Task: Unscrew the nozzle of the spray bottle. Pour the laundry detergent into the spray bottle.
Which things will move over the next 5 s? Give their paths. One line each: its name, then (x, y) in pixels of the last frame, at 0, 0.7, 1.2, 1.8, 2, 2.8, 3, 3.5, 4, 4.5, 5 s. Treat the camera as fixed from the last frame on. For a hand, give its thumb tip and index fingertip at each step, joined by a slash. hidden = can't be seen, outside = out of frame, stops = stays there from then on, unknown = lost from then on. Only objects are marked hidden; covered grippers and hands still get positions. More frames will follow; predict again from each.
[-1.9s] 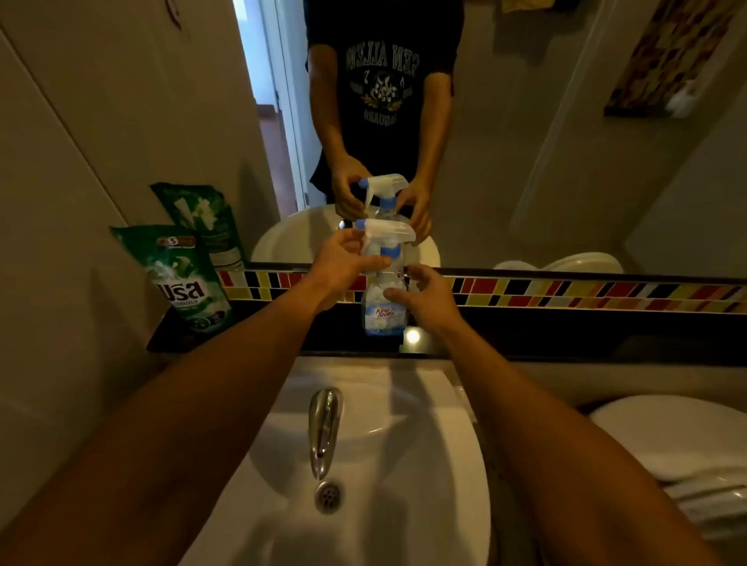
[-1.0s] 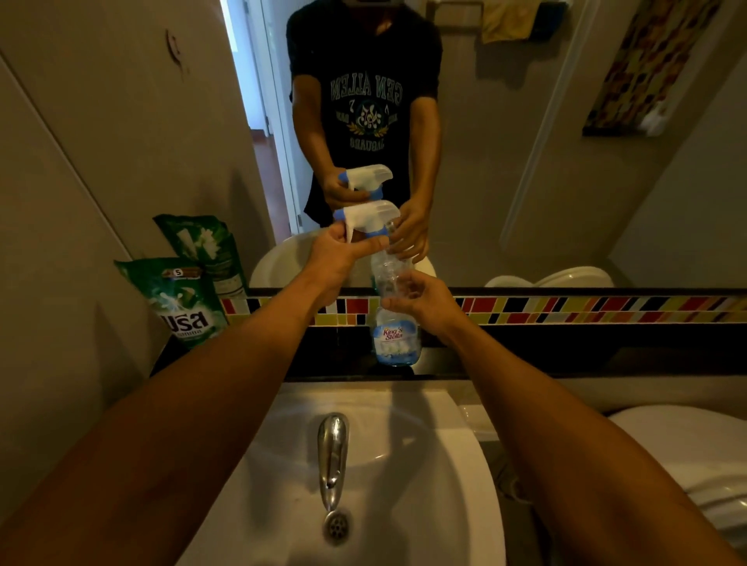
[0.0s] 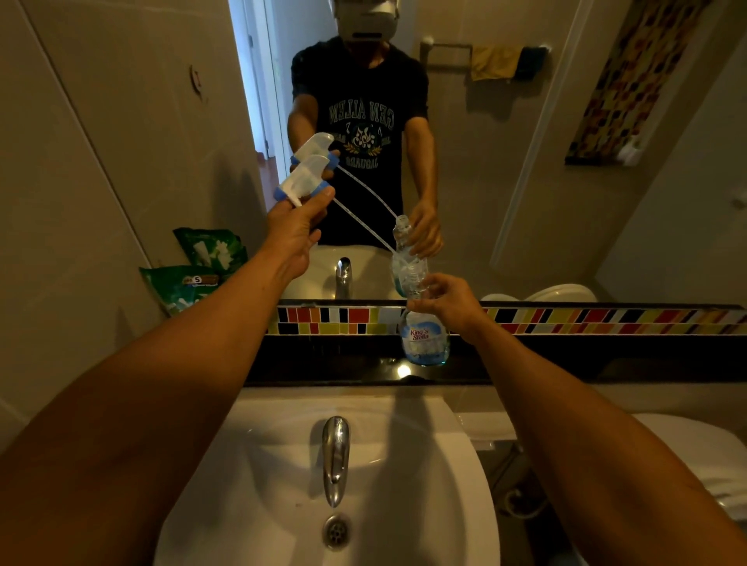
clear spray bottle with blue label: (423, 320) (423, 326) (427, 323) (416, 332) (406, 335) (386, 336) (391, 323) stops
white and blue spray nozzle: (303, 181) (273, 194) (288, 264) (303, 322) (303, 335) (306, 346) (305, 347) (305, 347) (305, 347) (305, 347) hidden
green laundry detergent pouch: (183, 288) (183, 288) (183, 288) (183, 288) (183, 288) (183, 288) (183, 288) (183, 288) (188, 314) (188, 308) (215, 297)
left hand: (329, 195)/(316, 189) (303, 200)/(297, 200) (299, 260)/(285, 262) (303, 331)/(296, 330) (291, 347)/(287, 348) (302, 352)/(289, 354) (300, 341)/(286, 343) (230, 347)/(208, 329) (159, 309)/(132, 296) (149, 287)/(158, 292) (178, 262)/(186, 262)
right hand: (409, 305)/(416, 289) (412, 307)/(418, 291) (419, 303)/(427, 287) (412, 315)/(419, 301) (405, 317)/(410, 302) (394, 309)/(411, 288) (400, 326)/(411, 314) (296, 337)/(296, 318) (240, 315)/(245, 298) (236, 312)/(229, 314) (261, 303)/(257, 308)

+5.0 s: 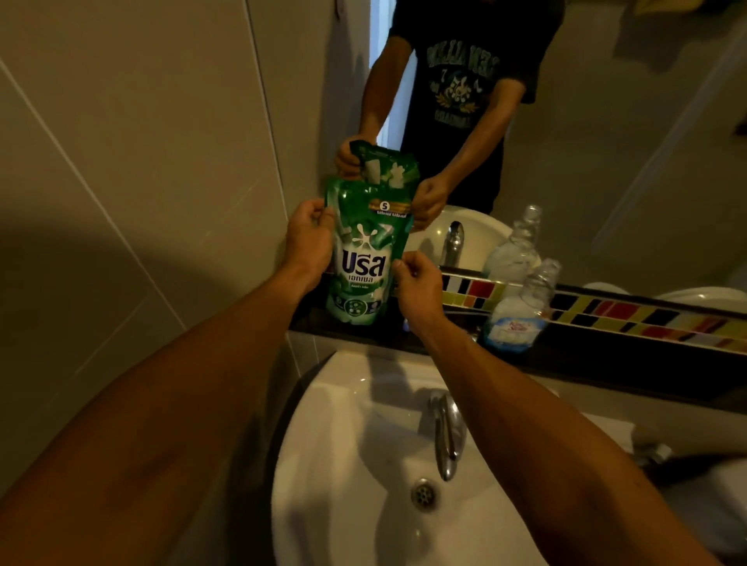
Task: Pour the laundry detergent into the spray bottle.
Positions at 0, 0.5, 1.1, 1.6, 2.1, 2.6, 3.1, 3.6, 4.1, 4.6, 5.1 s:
green laundry detergent pouch: (365, 252) (463, 264) (487, 279) (477, 287) (476, 282) (477, 278) (475, 275) (472, 272) (470, 268) stops
left hand: (328, 209)/(336, 210) (448, 205)/(457, 206) (491, 221)/(497, 219) (481, 218)/(484, 204) (488, 220)/(495, 202) (502, 216)/(504, 197) (511, 214)/(511, 194) (510, 209)/(511, 187) (508, 208)/(510, 187) stops
right hand: (398, 263)/(392, 268) (502, 284)/(496, 281) (526, 304)/(535, 278) (517, 307)/(536, 283) (516, 302)/(528, 283) (513, 304)/(520, 294) (513, 300)/(513, 293) (513, 301)/(509, 291) (511, 298)/(507, 288) stops

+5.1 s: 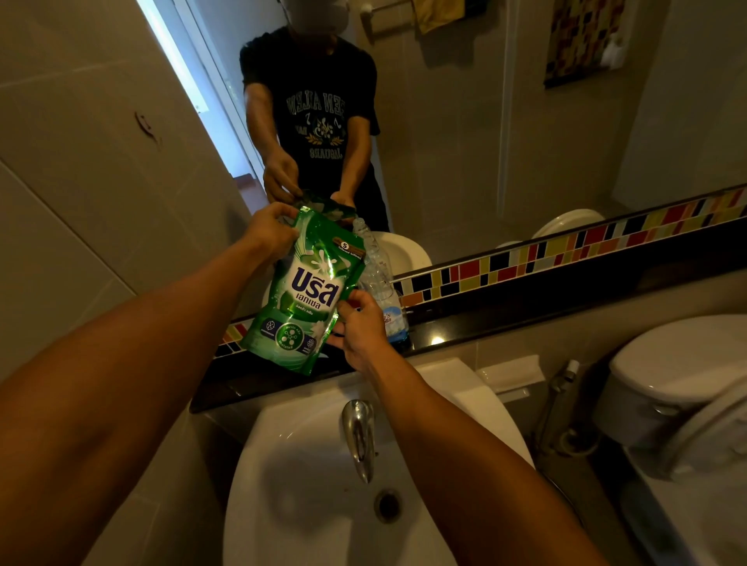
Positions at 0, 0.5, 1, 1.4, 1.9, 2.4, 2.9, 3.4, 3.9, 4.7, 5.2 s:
green laundry detergent pouch: (307, 291) (306, 290) (304, 290) (304, 289) (302, 287) (302, 287) (300, 286) (300, 284) (299, 283) (320, 293) (329, 301)
left hand: (299, 233)/(300, 217) (297, 234)/(298, 216) (297, 232)/(298, 215) (297, 230)/(298, 214) (297, 231)/(298, 213) (297, 231)/(298, 212) (296, 229)/(297, 210) (298, 225)/(300, 208) (299, 225)/(302, 208) (297, 245)/(296, 227) (288, 271)/(286, 257)
right hand: (332, 302)/(335, 297) (331, 305)/(332, 297) (331, 304)/(332, 296) (330, 303)/(332, 296) (330, 303)/(332, 297) (328, 305)/(330, 298) (325, 305)/(325, 298) (327, 303)/(328, 295) (325, 304)/(326, 297) (345, 303)/(343, 297) (362, 299)/(353, 294)

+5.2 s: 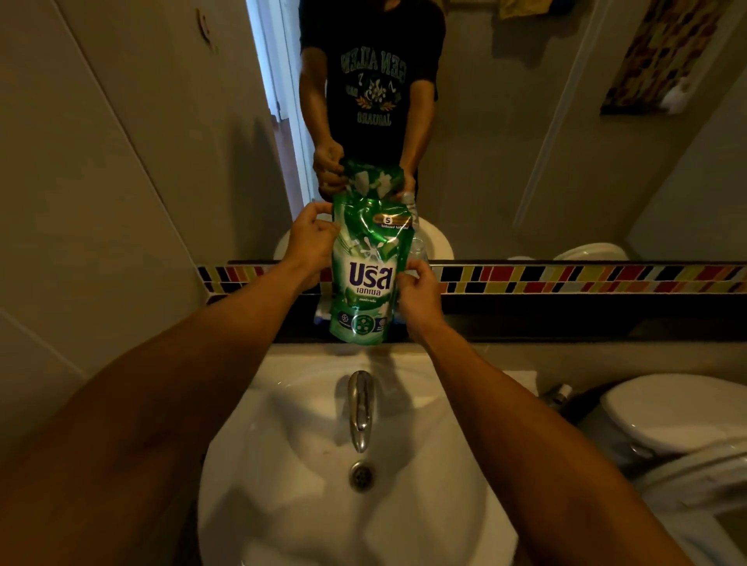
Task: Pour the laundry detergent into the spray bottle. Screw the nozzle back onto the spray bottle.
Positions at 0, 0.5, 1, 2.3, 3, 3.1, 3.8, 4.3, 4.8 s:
clear spray bottle with blue label: (418, 254) (418, 254) (418, 254) (418, 254) (418, 254) (418, 254) (408, 288) (411, 291) (435, 300)
white and blue spray nozzle: (323, 312) (323, 312) (323, 312) (323, 312) (323, 312) (323, 312) (332, 303) (323, 299) (283, 240)
green laundry detergent pouch: (369, 268) (294, 263) (208, 264) stops
left hand: (338, 226)/(340, 212) (268, 227)/(267, 220) (184, 252)/(186, 243) (266, 295)/(255, 290) (345, 313)/(329, 296) (344, 309)/(327, 292) (338, 310)/(325, 298) (327, 305)/(314, 301) (290, 249)/(285, 241)
right hand: (402, 275)/(395, 268) (346, 262)/(341, 257) (269, 266)/(260, 264) (315, 290)/(329, 268) (415, 303)/(446, 280) (416, 293)/(447, 267) (401, 272)/(410, 256) (404, 271)/(410, 255) (420, 269)/(428, 261)

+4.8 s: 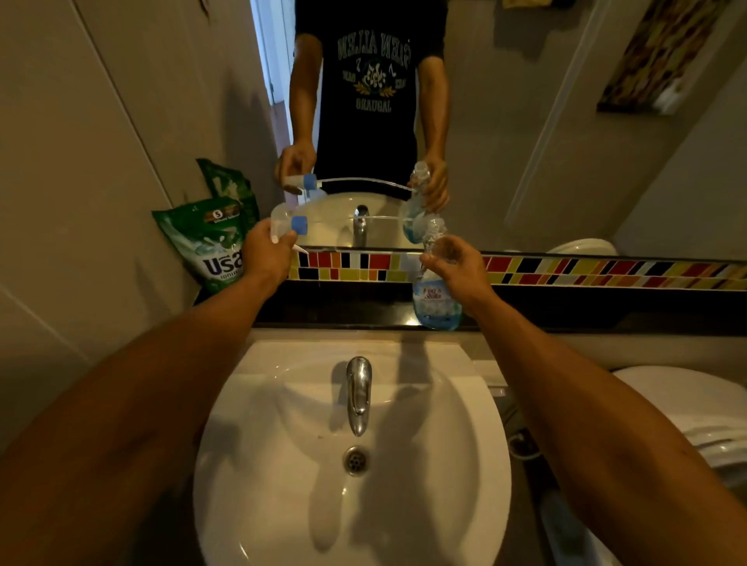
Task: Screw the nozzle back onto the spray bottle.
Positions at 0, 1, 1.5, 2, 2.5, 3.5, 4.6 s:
clear spray bottle with blue label: (435, 288) (453, 282) (411, 274) (383, 273) (380, 277) (386, 275) (388, 278)
white and blue spray nozzle: (286, 223) (327, 146) (377, 134) (372, 155) (366, 161) (363, 159) (363, 165)
left hand: (293, 232)/(287, 224) (334, 163)/(322, 127) (374, 151)/(363, 133) (384, 175)/(359, 150) (369, 179)/(354, 157) (377, 185)/(347, 139) (381, 184)/(357, 144)
right hand: (423, 256)/(430, 248) (435, 258)/(440, 233) (395, 240)/(406, 201) (367, 230)/(378, 194) (364, 238)/(372, 212) (366, 235)/(373, 209) (365, 240)/(372, 216)

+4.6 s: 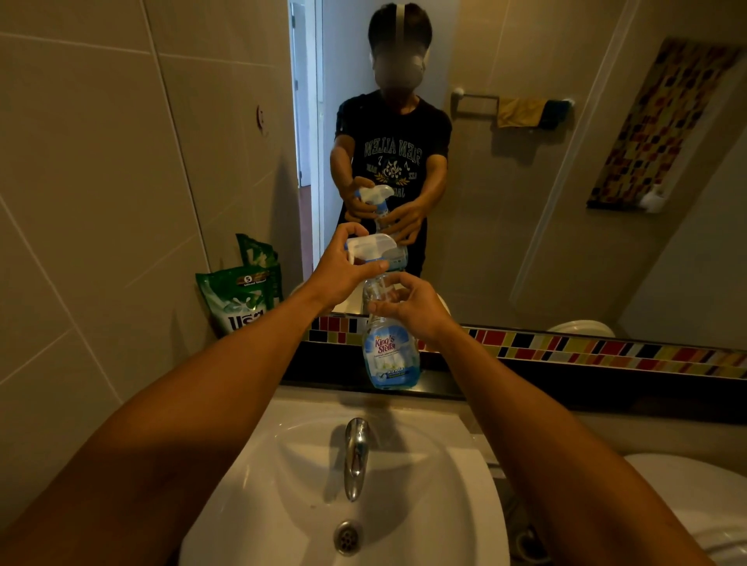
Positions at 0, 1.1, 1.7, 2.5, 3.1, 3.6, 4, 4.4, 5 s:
white and blue spray nozzle: (372, 247) (382, 245) (379, 243) (381, 244) (382, 246) (378, 247) (377, 250) (382, 253) (406, 272)
left hand: (385, 262)/(369, 232) (389, 264)/(378, 230) (392, 262)/(375, 229) (395, 261)/(379, 230) (386, 261)/(379, 230) (390, 266)/(378, 232) (388, 264)/(379, 234) (392, 269)/(384, 237) (382, 343)/(383, 325)
right hand: (371, 307)/(378, 287) (377, 303)/(385, 283) (374, 302)/(382, 282) (375, 302)/(384, 282) (376, 302)/(384, 281) (372, 302)/(379, 281) (375, 307)/(376, 287) (377, 309)/(379, 291) (393, 312)/(398, 292)

